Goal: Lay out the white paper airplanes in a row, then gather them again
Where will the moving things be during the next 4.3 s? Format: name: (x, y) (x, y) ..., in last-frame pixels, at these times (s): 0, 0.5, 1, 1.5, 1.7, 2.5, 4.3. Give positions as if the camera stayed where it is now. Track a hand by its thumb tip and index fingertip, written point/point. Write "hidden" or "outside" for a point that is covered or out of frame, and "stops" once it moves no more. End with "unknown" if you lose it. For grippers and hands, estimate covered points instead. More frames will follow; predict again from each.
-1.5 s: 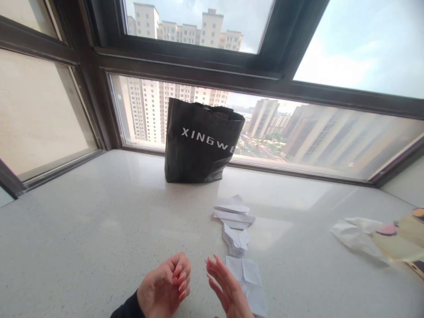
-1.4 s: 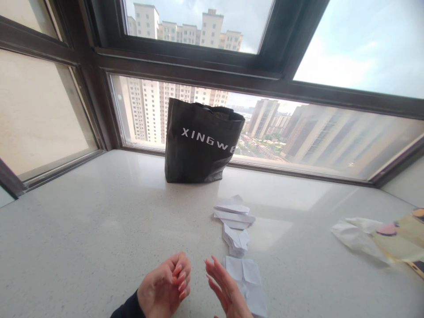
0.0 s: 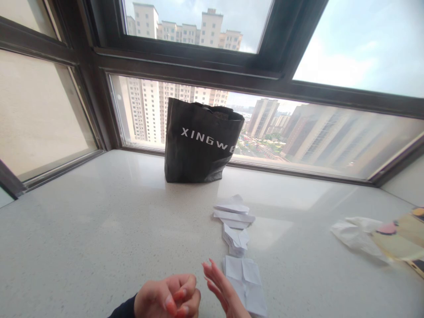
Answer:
left hand: (172, 317)/(175, 300) outside/(176, 300) (179, 317)/(180, 302) (188, 303)/(186, 294) (188, 292)/(190, 291) (188, 286)/(190, 298) outside

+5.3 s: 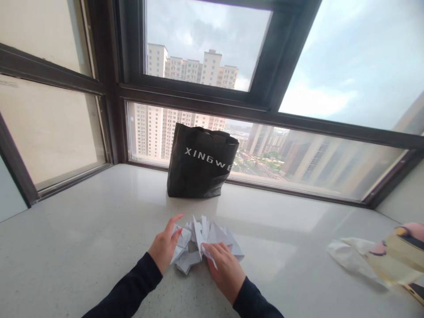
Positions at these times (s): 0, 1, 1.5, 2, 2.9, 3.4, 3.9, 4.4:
pile of white folded papers: (202, 242) (192, 249) (185, 254) (191, 270) (193, 279) (191, 261) (192, 264) (183, 262)
left hand: (182, 233)/(183, 217) (188, 244)/(182, 226) (139, 252)/(149, 233) (184, 234)/(178, 221) (145, 288)/(155, 267) (187, 267)/(178, 239) (147, 263)/(153, 240) (163, 276)/(171, 240)
right hand: (211, 261)/(199, 248) (202, 244)/(206, 220) (203, 292)/(194, 270) (203, 245)/(209, 229) (233, 279)/(228, 257) (199, 284)/(200, 242) (230, 253)/(223, 241) (202, 254)/(200, 241)

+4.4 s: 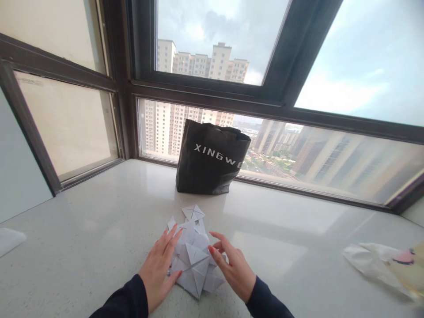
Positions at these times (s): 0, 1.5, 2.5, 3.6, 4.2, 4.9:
pile of white folded papers: (193, 254) (150, 235) stops
small white folded paper square: hidden hidden hidden (219, 218) (219, 214) (211, 208)
left hand: (174, 266)/(181, 232) (165, 249)/(169, 226) (129, 267)/(137, 245) (206, 275)/(206, 286) (206, 273)/(210, 293) (206, 273)/(211, 295)
right hand: (211, 248)/(209, 236) (182, 226)/(175, 215) (206, 263)/(199, 255) (223, 214)/(223, 204) (222, 206)/(220, 197) (195, 206)/(197, 200)

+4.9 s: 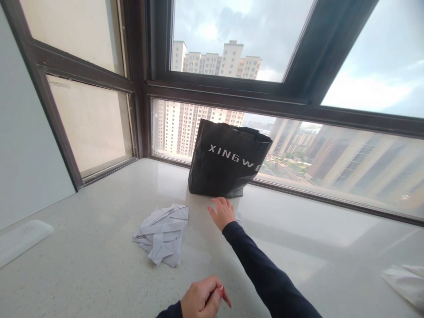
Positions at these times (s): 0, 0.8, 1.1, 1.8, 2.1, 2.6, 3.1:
pile of white folded papers: (163, 234) (163, 234) (163, 234) (171, 233) (194, 247) (198, 247) (198, 250)
small white folded paper square: (225, 213) (211, 204) hidden hidden hidden hidden hidden
left hand: (225, 284)/(229, 309) (226, 286)/(231, 309) (221, 285)/(228, 294) (176, 230)/(174, 216) (202, 243)/(199, 225) (190, 235)/(186, 218) (186, 237)/(183, 221)
right hand: (209, 209)/(210, 203) (215, 211)/(205, 196) (188, 208)/(194, 194) (238, 243)/(232, 229) (232, 252)/(226, 235) (225, 247)/(216, 226) (228, 246)/(218, 220)

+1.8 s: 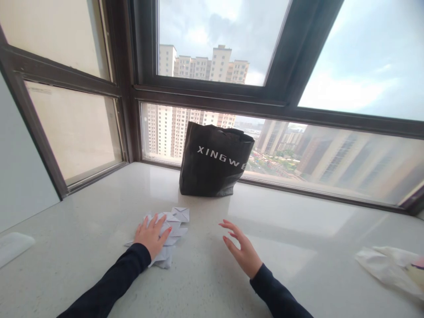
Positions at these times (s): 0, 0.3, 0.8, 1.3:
pile of white folded papers: (163, 235) (186, 246) (190, 246) (190, 250)
left hand: (168, 231)/(165, 218) (193, 242)/(190, 225) (181, 235)/(177, 219) (177, 237)/(174, 221)
right hand: (227, 239)/(221, 226) (221, 248)/(215, 232) (216, 244)/(207, 224) (218, 243)/(210, 219)

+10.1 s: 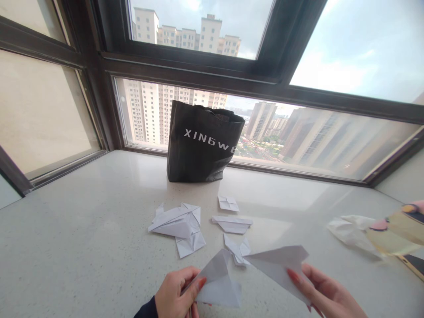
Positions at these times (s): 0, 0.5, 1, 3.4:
white paper airplane: (219, 283) (231, 291) (243, 300) (254, 296)

